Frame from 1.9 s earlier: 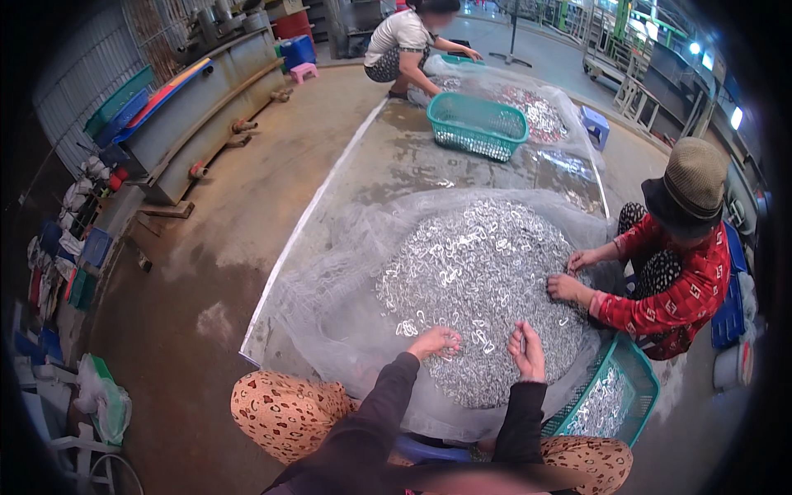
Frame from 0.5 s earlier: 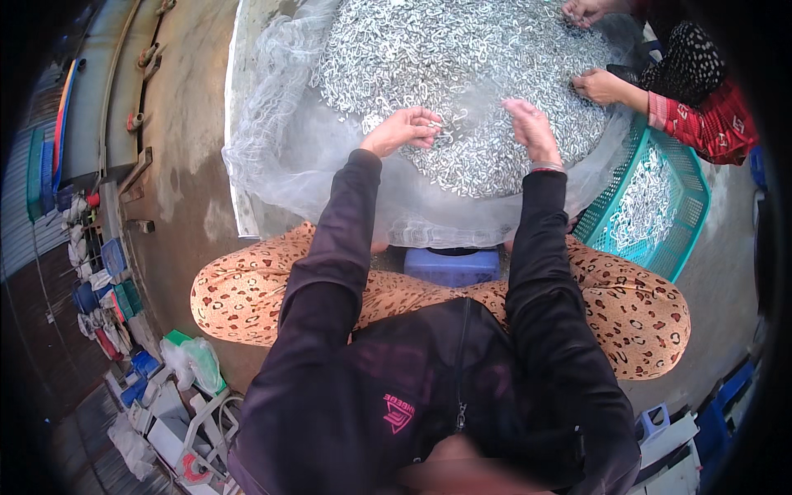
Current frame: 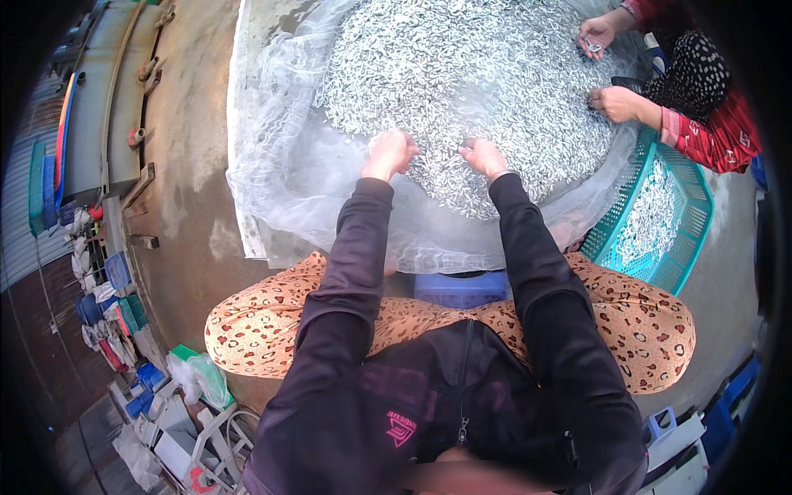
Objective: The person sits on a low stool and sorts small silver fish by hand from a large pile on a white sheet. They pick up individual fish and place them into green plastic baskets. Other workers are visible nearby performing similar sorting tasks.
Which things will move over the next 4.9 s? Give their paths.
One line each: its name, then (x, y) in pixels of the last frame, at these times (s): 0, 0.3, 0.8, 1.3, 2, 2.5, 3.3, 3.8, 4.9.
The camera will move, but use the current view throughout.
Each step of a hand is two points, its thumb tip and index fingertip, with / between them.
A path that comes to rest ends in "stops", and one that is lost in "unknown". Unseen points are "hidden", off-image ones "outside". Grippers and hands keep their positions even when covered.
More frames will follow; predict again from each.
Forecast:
bunch of small silver pieces: (438, 151) (440, 137) (445, 134) (440, 127) (443, 134) (462, 122) (544, 116) (547, 116) (508, 132)
left hand: (417, 153)/(414, 151) (432, 137)/(436, 137) (441, 132)/(440, 119) (429, 105)/(430, 101) (430, 128)/(437, 125) (427, 112)/(440, 107) (547, 127)/(544, 126) (545, 121)/(541, 120) (491, 100)/(510, 116)
right hand: (462, 150)/(466, 151) (456, 129)/(448, 143) (459, 119)/(454, 138) (454, 126)/(455, 141) (449, 118)/(454, 134) (468, 119)/(470, 123) (539, 119)/(528, 127) (555, 119)/(557, 127) (552, 119)/(552, 122)

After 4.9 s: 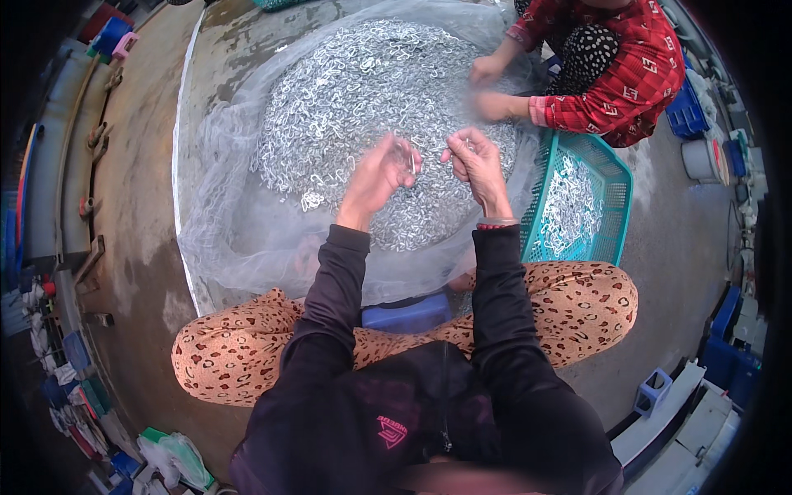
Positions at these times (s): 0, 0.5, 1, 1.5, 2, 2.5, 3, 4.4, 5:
bunch of small silver pieces: (413, 161) (416, 159) (436, 154) (410, 158) (426, 140) (457, 132) (456, 159) (437, 172) (421, 182)
left hand: (394, 138)/(412, 147) (399, 148)/(399, 160) (414, 146)/(409, 159) (391, 150)/(398, 171) (410, 146)/(418, 159) (385, 142)/(389, 153) (361, 180)/(359, 183) (374, 191)/(369, 187) (373, 155)/(357, 151)
right hand: (449, 142)/(450, 144) (427, 158)/(425, 157) (439, 154)/(441, 150) (421, 158)/(417, 153) (445, 139)/(442, 137) (438, 131)/(436, 131) (467, 137)/(458, 150) (444, 167)/(430, 150) (433, 164)/(409, 157)

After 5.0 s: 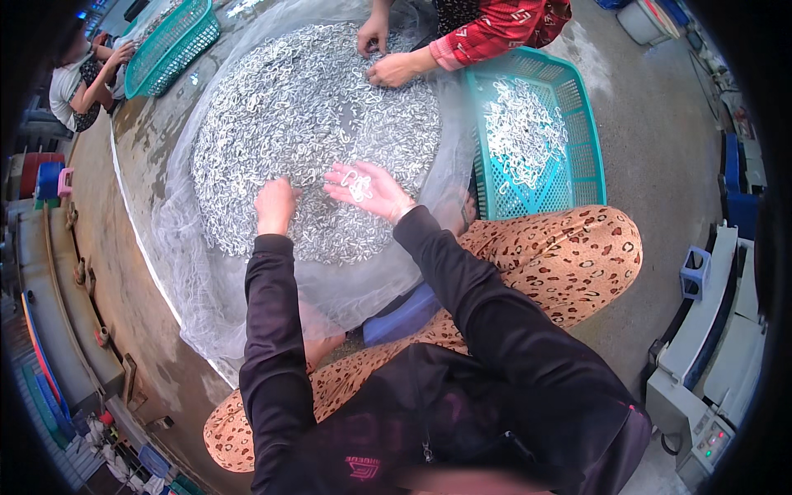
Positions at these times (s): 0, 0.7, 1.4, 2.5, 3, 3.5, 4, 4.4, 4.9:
bunch of small silver pieces: (358, 186) (474, 104) hidden hidden hidden hidden hidden hidden hidden
bunch of small silver pieces: hidden hidden hidden (321, 192) (341, 185) (350, 190) (356, 187) (348, 186) (334, 193)
left hand: (300, 183)/(285, 187) (286, 150)/(284, 153) (295, 226)/(299, 222) (318, 194)/(324, 192) (318, 205)/(320, 204) (355, 220)/(348, 210) (322, 206)/(325, 200) (338, 196)/(337, 188) (319, 199)/(318, 190)
right hand: (360, 162)/(334, 168) (477, 91)/(470, 82) (330, 154)/(322, 142) (344, 196)/(339, 196) (339, 178)/(335, 177) (346, 184)/(340, 188) (351, 174)/(345, 177) (352, 171)/(344, 174) (341, 187)/(337, 188)

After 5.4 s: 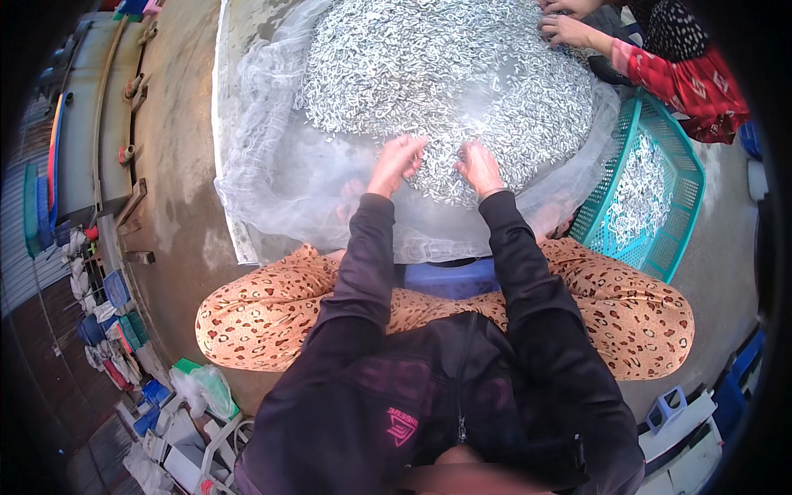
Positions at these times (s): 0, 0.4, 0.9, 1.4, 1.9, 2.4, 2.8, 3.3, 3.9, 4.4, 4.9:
bunch of small silver pieces: (468, 156) (488, 140) (499, 142) (478, 154) (470, 163) (485, 137) (460, 141) (467, 134) (490, 129) (521, 123) (476, 129)
left hand: (422, 139)/(418, 152) (435, 161)/(424, 160) (415, 137)/(421, 135) (444, 140)/(439, 138) (411, 128)/(413, 130) (418, 136)/(419, 136) (419, 129)/(420, 129) (389, 118)/(399, 118) (416, 126)/(424, 136) (442, 136)/(435, 136) (465, 127)/(466, 112)
right hand: (457, 162)/(465, 153) (478, 137)/(475, 132) (498, 136)/(490, 128) (463, 167)/(455, 159) (461, 169)/(459, 165) (479, 121)/(470, 110) (452, 120)/(442, 133) (455, 133)/(458, 126) (492, 107)/(491, 113) (529, 95)/(516, 89) (483, 113)/(466, 102)

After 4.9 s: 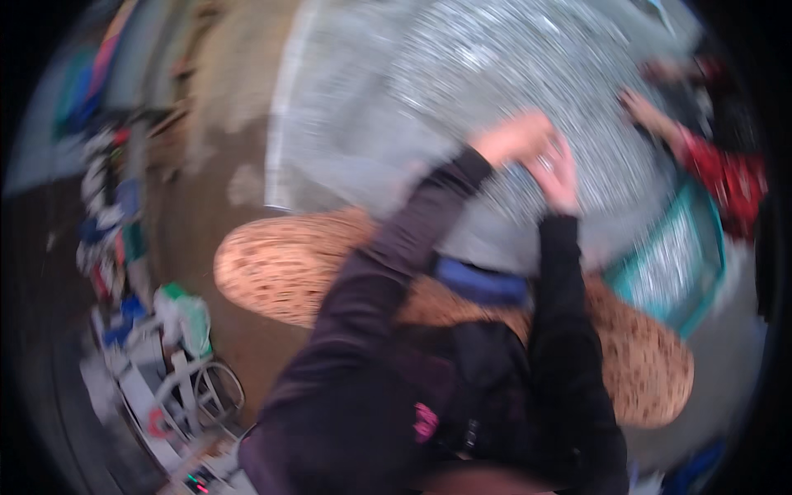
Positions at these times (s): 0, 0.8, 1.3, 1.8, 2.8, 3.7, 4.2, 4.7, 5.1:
bunch of small silver pieces: hidden hidden hidden (524, 152) (535, 170) (545, 138) (545, 154) (549, 153) (589, 156)
left hand: (541, 149)/(546, 136) (513, 152)/(513, 147) (512, 166)/(510, 155) (510, 139)/(509, 143) (536, 177)/(530, 166) (538, 136)/(532, 132) (539, 156)/(531, 151) (547, 159)/(543, 154) (510, 113)/(518, 122)
right hand: (559, 143)/(546, 127) (691, 283)/(705, 283) (531, 160)/(538, 149) (540, 159)/(534, 154) (540, 172)/(542, 168) (559, 138)/(556, 136) (553, 154)/(553, 155) (548, 148)/(547, 150) (602, 142)/(594, 139)

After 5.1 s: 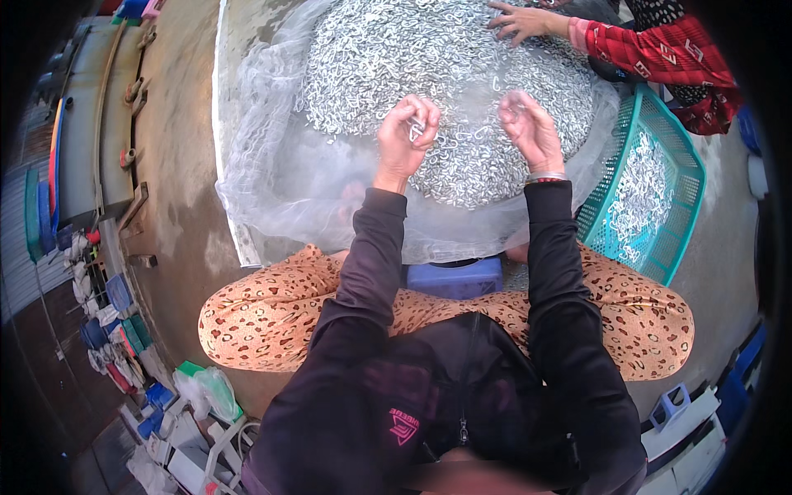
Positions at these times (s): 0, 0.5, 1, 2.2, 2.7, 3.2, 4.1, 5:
bunch of small silver pieces: (514, 116) (485, 134) (493, 138) (489, 134) (487, 137) (497, 107) (498, 125) hidden
left hand: (412, 108)/(423, 114) (439, 156)/(431, 153) (445, 157)/(434, 153) (434, 132)/(430, 132) (427, 143)/(431, 147) (445, 160)/(436, 162) (500, 122)/(506, 113) (450, 155)/(447, 146)
right hand: (522, 96)/(513, 97) (475, 126)/(473, 124) (486, 125)/(486, 127) (479, 119)/(474, 124) (473, 130)/(474, 132) (499, 104)/(495, 94) (500, 116)/(484, 99) (569, 121)/(568, 103)

